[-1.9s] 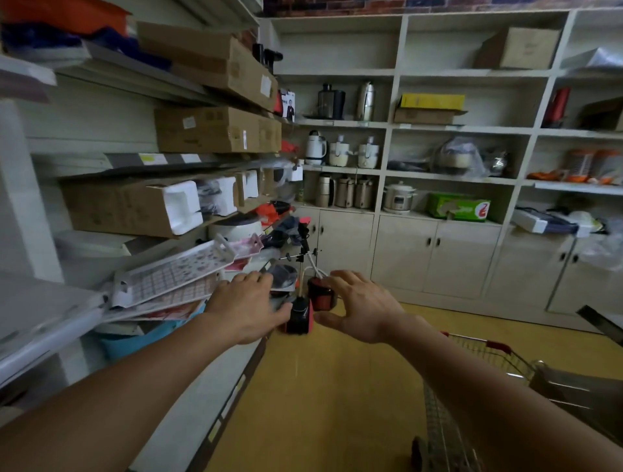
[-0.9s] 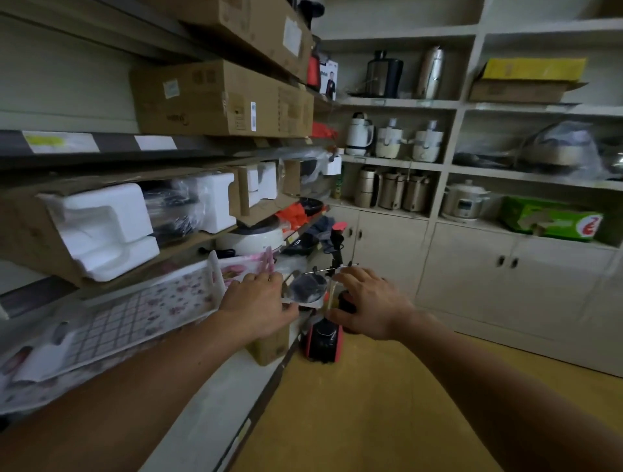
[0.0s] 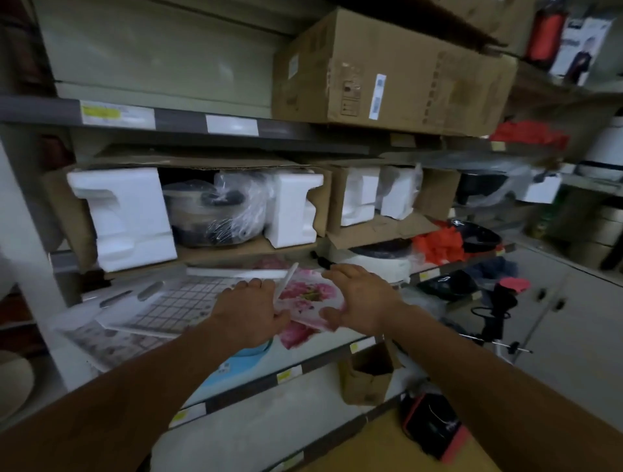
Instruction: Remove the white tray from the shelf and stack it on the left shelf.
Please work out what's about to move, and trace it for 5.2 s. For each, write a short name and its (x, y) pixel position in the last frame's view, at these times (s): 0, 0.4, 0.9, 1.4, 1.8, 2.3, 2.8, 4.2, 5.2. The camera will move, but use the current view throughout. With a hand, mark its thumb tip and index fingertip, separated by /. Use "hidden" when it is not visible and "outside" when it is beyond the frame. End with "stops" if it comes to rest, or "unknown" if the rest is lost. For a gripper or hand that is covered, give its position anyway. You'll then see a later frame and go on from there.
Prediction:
white floral grid tray: (195, 304) (195, 304) (205, 306) (196, 309) (110, 387) hidden hidden hidden hidden
left hand: (292, 310)/(272, 285) (286, 304)/(259, 284) (265, 313)/(255, 308) (269, 325)/(259, 315) (240, 421)/(226, 405) unknown
right hand: (318, 308)/(321, 267) (302, 297)/(293, 267) (284, 291)/(270, 282) (294, 295)/(293, 294) (263, 343)/(263, 342) outside unknown

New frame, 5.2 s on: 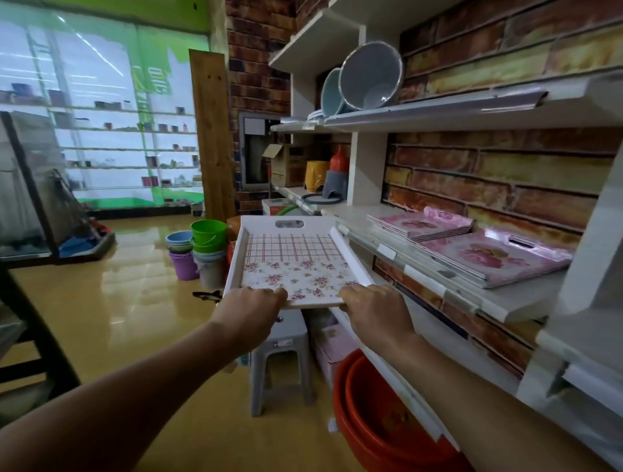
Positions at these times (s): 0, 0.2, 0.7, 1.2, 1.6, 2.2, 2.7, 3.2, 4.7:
white floral grid tray: (293, 262) (310, 243) (370, 213) (430, 217) (459, 229) (454, 233) (553, 305) stops
left hand: (269, 303)/(280, 293) (286, 274)/(296, 268) (343, 237)/(352, 230) (404, 230)/(413, 229) (431, 237)/(447, 236) (432, 252)/(439, 248) (454, 262)/(481, 253) (564, 417)/outside unknown
right hand: (357, 314)/(352, 308) (361, 294)/(359, 288) (405, 254)/(401, 249) (462, 268)/(453, 256) (480, 270)/(475, 263) (452, 259)/(462, 267) (460, 260)/(493, 266) (596, 441)/outside unknown

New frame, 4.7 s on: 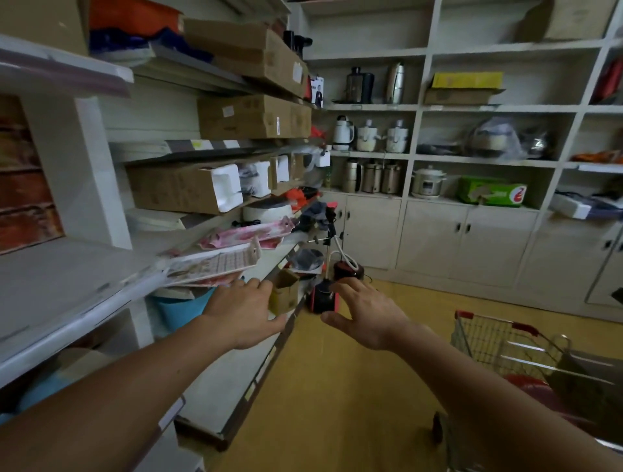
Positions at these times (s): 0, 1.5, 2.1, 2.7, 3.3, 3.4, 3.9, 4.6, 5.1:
stained white floral grid tray: (209, 263) (209, 263) (209, 263) (219, 263) (240, 250) (247, 252) (289, 277) (316, 392) outside
left hand: (288, 311)/(269, 288) (313, 215)/(297, 208) (269, 227)/(250, 224) (255, 258)/(246, 258) (279, 237)/(272, 239) (287, 238)/(281, 240) (334, 252)/(329, 256) (372, 313)/(365, 321) (359, 412)/(350, 427)
right hand: (320, 310)/(327, 280) (329, 212)/(323, 200) (279, 223)/(268, 214) (257, 250)/(251, 251) (272, 231)/(271, 233) (278, 230)/(277, 232) (304, 245)/(304, 246) (305, 300)/(309, 303) (262, 393)/(264, 388)

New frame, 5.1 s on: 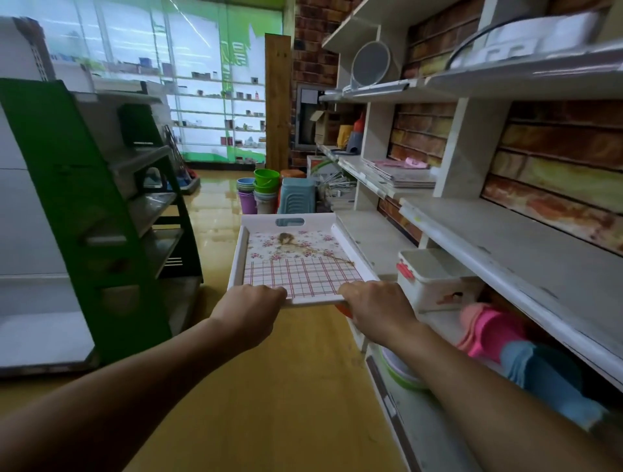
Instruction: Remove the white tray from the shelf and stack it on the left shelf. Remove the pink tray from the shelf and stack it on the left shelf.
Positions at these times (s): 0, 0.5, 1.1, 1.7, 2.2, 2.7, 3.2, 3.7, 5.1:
stained white floral grid tray: (295, 260) (294, 215) (271, 187) (279, 169) (282, 161) (297, 154) (341, 148) (381, 152) (390, 158)
left hand: (275, 296)/(280, 295) (287, 238)/(288, 235) (258, 197)/(260, 198) (270, 178)/(272, 177) (271, 168)/(274, 168) (282, 160)/(285, 159) (325, 154)/(328, 154) (365, 157)/(369, 157) (380, 168)/(393, 166)
right hand: (348, 301)/(349, 303) (337, 234)/(331, 235) (299, 200)/(295, 200) (301, 177)/(297, 176) (298, 169)/(296, 169) (306, 163)/(304, 163) (348, 164)/(344, 160) (380, 165)/(380, 163) (375, 164)/(394, 168)

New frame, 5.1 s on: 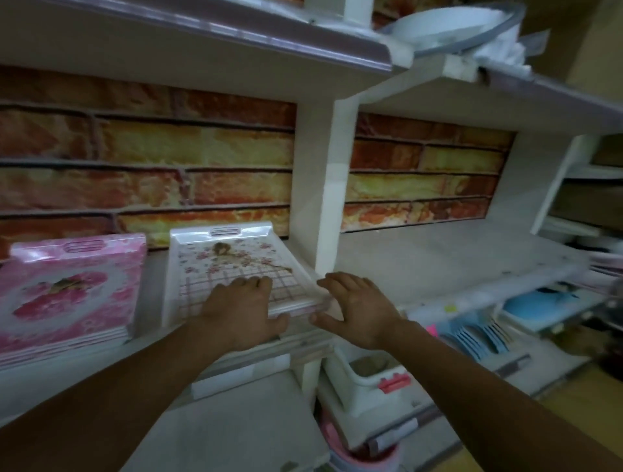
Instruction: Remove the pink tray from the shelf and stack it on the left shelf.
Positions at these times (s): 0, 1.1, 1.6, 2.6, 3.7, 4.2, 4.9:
left hand: (292, 312)/(272, 282) outside outside outside outside outside (614, 289)/(603, 285)
right hand: (312, 314)/(318, 281) outside outside outside outside outside (616, 285)/(605, 282)

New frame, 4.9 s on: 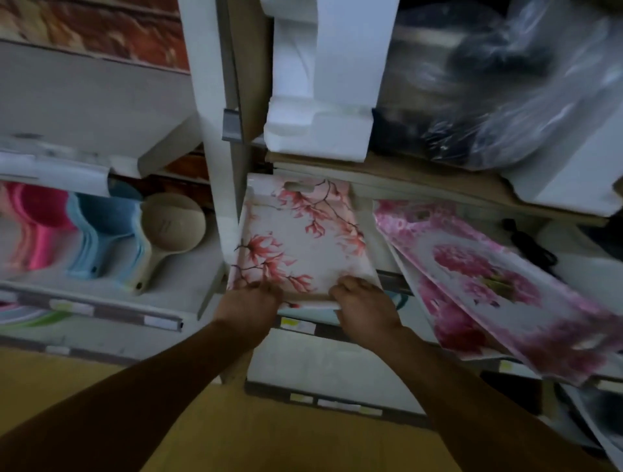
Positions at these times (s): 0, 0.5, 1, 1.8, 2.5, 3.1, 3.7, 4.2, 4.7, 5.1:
pale pink blossom tray: (302, 241) (299, 277) outside hidden hidden hidden hidden hidden hidden outside
left hand: (275, 301)/(277, 283) (276, 374)/(282, 353) outside unknown
right hand: (340, 310)/(331, 290) (371, 359)/(358, 355) outside unknown

